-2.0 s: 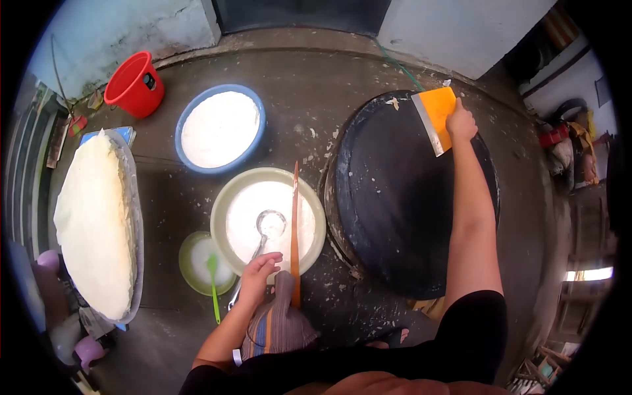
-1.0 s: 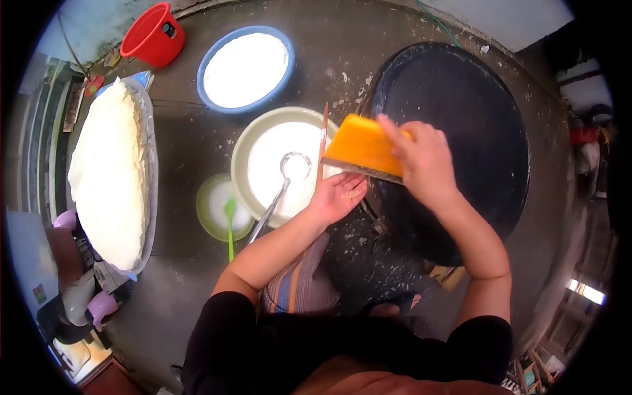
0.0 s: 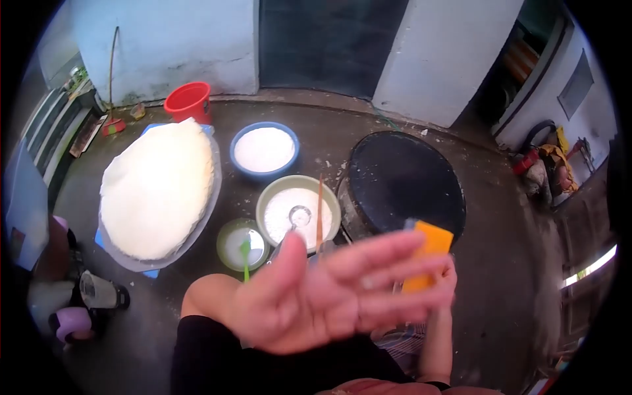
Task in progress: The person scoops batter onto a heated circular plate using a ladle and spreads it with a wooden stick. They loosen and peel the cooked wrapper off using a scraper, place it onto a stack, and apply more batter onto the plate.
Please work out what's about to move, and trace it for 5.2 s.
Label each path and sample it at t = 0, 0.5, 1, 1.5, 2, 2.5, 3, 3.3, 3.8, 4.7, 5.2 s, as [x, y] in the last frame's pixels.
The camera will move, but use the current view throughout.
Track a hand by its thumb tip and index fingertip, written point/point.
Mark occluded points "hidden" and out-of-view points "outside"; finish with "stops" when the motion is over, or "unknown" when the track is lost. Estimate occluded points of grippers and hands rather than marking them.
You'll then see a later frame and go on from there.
orange scraper with metal blade: [427, 251] [312, 208] [127, 187] [116, 185] [121, 188] stops
long wooden spreading stick: [320, 215] [320, 215] [320, 215] [320, 215] [320, 215] [332, 210] [441, 210] [403, 206] [406, 208] [273, 236] [283, 233]
left hand: [291, 215]/[421, 239] [303, 249]/[308, 245] [132, 196]/[134, 196] [118, 191]/[117, 191] [147, 210]/[141, 201] [238, 261]/[238, 254] [260, 260]/[263, 256] [265, 262]/[268, 257] [262, 267]/[265, 263] [247, 272]/[248, 273] [247, 273]/[243, 274]
right hand: [434, 266]/[440, 252] [324, 246]/[325, 220] [378, 258]/[377, 254] [365, 262]/[364, 259] [339, 263]/[346, 254] [334, 251]/[331, 253] [437, 245]/[442, 237] [421, 255]/[423, 244] [401, 242]/[407, 234] [294, 236]/[292, 232] [316, 235]/[316, 231]

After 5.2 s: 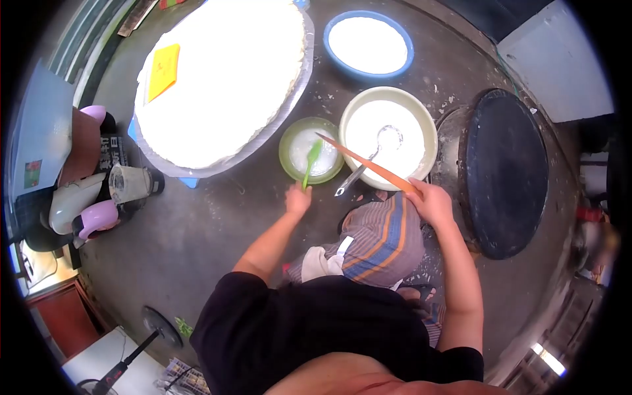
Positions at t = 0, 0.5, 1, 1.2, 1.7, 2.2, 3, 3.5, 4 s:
long wooden spreading stick: [370, 165] [455, 200] [473, 223] [469, 221] [461, 222] [460, 226] [461, 227] [466, 227] [470, 231]
metal ladle: [372, 158] [377, 160] [370, 153] [379, 166] [385, 154] [388, 168] [370, 155] [385, 166] [438, 143]
left hand: [306, 187]/[301, 186] [370, 161]/[375, 171] [350, 170]/[348, 166] [361, 182]/[356, 180] [371, 172]/[365, 172] [378, 180]/[380, 183] [355, 181]/[348, 179] [372, 182]/[377, 188] [426, 174]/[428, 177]
right hand: [412, 193]/[414, 184] [457, 269]/[457, 269] [456, 284]/[453, 281] [452, 288]/[449, 285] [450, 290]/[447, 287] [448, 290]/[446, 285] [447, 291]/[446, 286] [456, 289]/[446, 288] [453, 293]/[456, 286]

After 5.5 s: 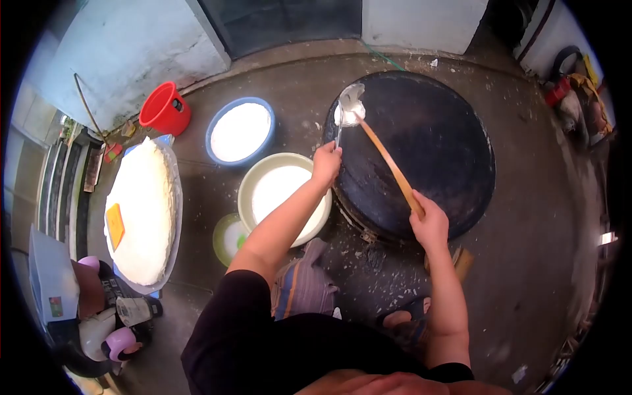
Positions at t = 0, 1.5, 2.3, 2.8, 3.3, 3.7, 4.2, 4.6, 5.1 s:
long wooden spreading stick: [394, 170] [400, 129] [376, 122] [425, 122] [395, 130] [425, 119] [453, 140] [451, 148] [452, 138]
metal ladle: [341, 123] [279, 213] stops
left hand: [340, 149]/[342, 142] [271, 233]/[282, 230] [273, 232]/[283, 229] stops
right hand: [417, 212]/[419, 191] [412, 166]/[414, 150] [393, 159]/[395, 143] [432, 159]/[435, 144] [406, 173]/[410, 155] [426, 147]/[431, 132] [445, 178]/[457, 162] [437, 186]/[452, 168] [445, 167]/[456, 153]

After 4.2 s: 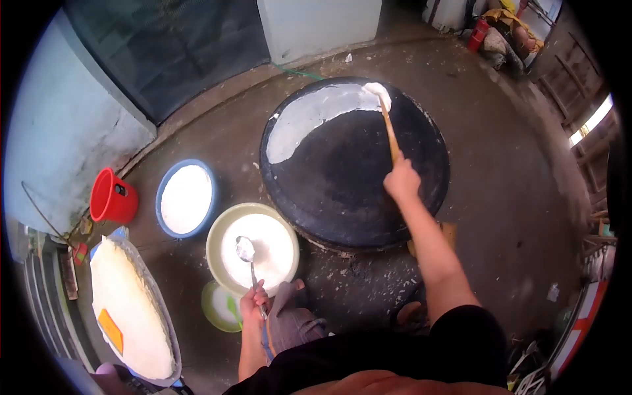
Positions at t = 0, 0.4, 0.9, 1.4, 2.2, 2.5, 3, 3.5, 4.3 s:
long wooden spreading stick: [390, 132] [391, 142] [389, 130] [439, 142] [413, 143] [434, 145] [380, 154] [364, 157] [345, 186]
metal ladle: [252, 271] [250, 271] [251, 269] [225, 272] [261, 263] [257, 267] [254, 270] [253, 270] [247, 276]
left hand: [251, 286]/[260, 281] [251, 285]/[260, 281] [249, 285]/[258, 281] [222, 288]/[232, 282] [258, 285]/[272, 279] [254, 290]/[269, 283] [251, 291]/[266, 284] [252, 294]/[268, 286] [245, 296]/[261, 289]
right hand: [396, 173]/[402, 152] [391, 184]/[399, 161] [392, 162]/[398, 143] [451, 177]/[450, 164] [424, 163]/[422, 158] [444, 176]/[442, 171] [407, 176]/[404, 167] [384, 173]/[382, 167] [372, 206]/[367, 197]

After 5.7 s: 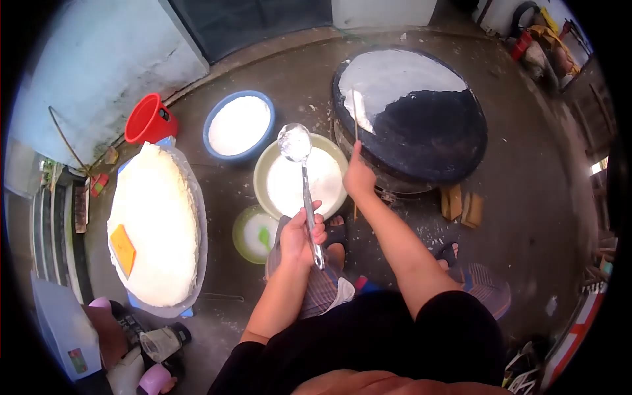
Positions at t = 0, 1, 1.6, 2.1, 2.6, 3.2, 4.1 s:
long wooden spreading stick: [357, 138] [367, 164] [414, 185] [429, 181] [465, 183] [462, 177] [484, 149]
metal ladle: [305, 184] [301, 187] [309, 188] [320, 186] [331, 185] [346, 177] [357, 161]
right hand: [353, 169]/[363, 143] [361, 201]/[374, 173] [403, 219]/[418, 192] [430, 218]/[437, 192] [469, 214]/[470, 197] [475, 205]/[475, 190] [500, 165]/[498, 154]

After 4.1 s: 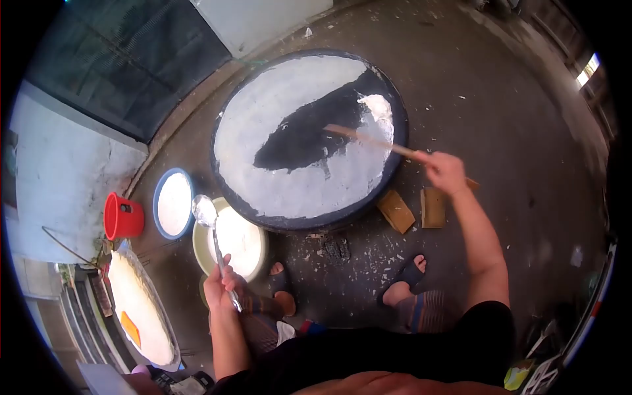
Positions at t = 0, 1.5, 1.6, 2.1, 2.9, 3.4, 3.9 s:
long wooden spreading stick: [397, 149] [346, 119] [388, 127] [319, 139] [278, 180] [283, 198] [322, 174]
metal ladle: [216, 245] [210, 253] [208, 255] [207, 263] [205, 268] [205, 268] hidden
left hand: [214, 264]/[226, 256] [209, 273]/[222, 266] [208, 276]/[220, 269] [207, 281]/[220, 275] [206, 283]/[218, 278] [206, 285]/[218, 280] unknown
right hand: [431, 160]/[420, 148] [374, 140]/[370, 132] [395, 147]/[392, 139] [339, 159]/[337, 149] [316, 193]/[312, 183] [309, 224]/[298, 209] [341, 208]/[338, 186]

